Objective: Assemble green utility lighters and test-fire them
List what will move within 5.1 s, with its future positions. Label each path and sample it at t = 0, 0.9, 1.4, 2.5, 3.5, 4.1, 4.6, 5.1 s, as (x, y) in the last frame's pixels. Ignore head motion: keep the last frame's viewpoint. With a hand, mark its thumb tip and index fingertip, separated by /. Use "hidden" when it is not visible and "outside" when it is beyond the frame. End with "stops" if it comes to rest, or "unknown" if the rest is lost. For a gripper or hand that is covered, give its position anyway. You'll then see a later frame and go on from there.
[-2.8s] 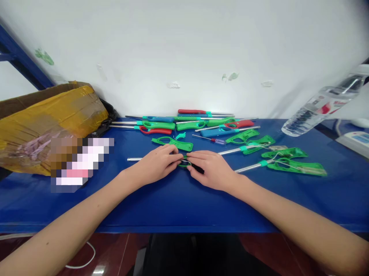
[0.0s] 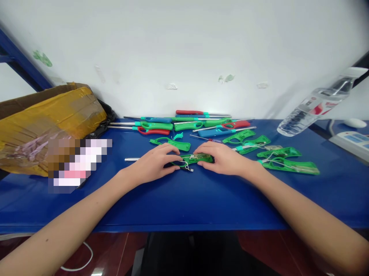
left hand: (178, 167)/(183, 163) (176, 163)/(181, 157) (176, 164)/(181, 156) (170, 159)/(171, 159) (168, 160)/(172, 159) (168, 160)/(175, 160) stops
right hand: (199, 163)/(192, 157) (199, 157)/(195, 157) (197, 159)/(189, 155) (190, 165)/(184, 162) (187, 162)/(182, 161) (188, 159)/(183, 159) stops

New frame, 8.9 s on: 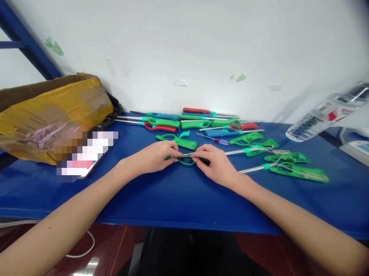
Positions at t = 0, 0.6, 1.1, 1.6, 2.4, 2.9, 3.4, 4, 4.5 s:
left hand: (176, 159)/(185, 159) (176, 159)/(186, 158) (177, 159)/(185, 158) (176, 159)/(184, 158) (179, 160)/(181, 159) (184, 164)/(189, 159) (185, 165)/(189, 158) (185, 165)/(188, 161) (183, 158)/(187, 155)
right hand: (195, 158)/(189, 159) (196, 157)/(189, 155) (194, 158)/(189, 158) (194, 161)/(187, 158) (203, 155)/(198, 155) (202, 159)/(196, 157) stops

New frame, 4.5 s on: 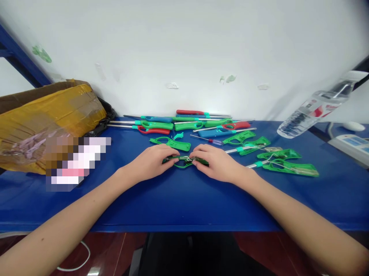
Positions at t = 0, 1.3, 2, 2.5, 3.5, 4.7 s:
left hand: (177, 161)/(181, 158) (177, 163)/(180, 161) (169, 161)/(176, 160) (180, 177)/(183, 162) (180, 169)/(183, 166) (180, 163)/(181, 168)
right hand: (195, 162)/(189, 161) (192, 165)/(187, 163) (192, 165)/(186, 163) (194, 168)/(188, 164) (196, 169)/(194, 172) (203, 168)/(193, 170)

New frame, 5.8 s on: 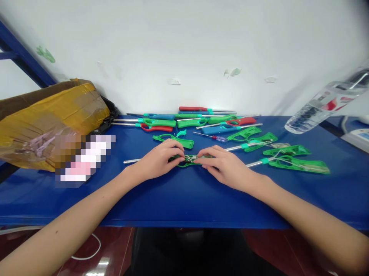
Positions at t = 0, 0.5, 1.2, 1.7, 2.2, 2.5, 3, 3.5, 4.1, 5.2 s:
left hand: (183, 160)/(185, 161) (186, 169)/(191, 165) (184, 168)/(191, 159) (185, 170)/(191, 160) (186, 170)/(190, 157) (186, 170)/(191, 156) (186, 169)/(191, 155) (185, 174)/(191, 154) (170, 150)/(167, 146) (180, 133)/(180, 128)

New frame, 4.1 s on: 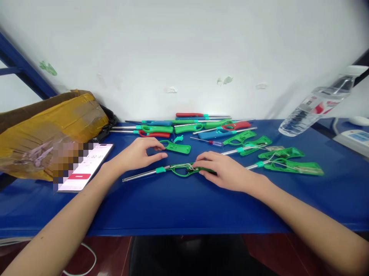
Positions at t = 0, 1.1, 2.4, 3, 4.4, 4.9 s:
small teal plastic trigger: (179, 139) (179, 138) hidden (187, 165) stops
left hand: (167, 156)/(164, 152) (177, 140)/(177, 134) (190, 171)/(195, 150) (174, 175)/(176, 162) (180, 173)/(177, 166) (181, 172)/(178, 167)
right hand: (202, 172)/(192, 169) (200, 172)/(192, 168) (191, 175)/(183, 169) (191, 168)/(188, 165) (189, 170)/(187, 165) (190, 169)/(183, 166)

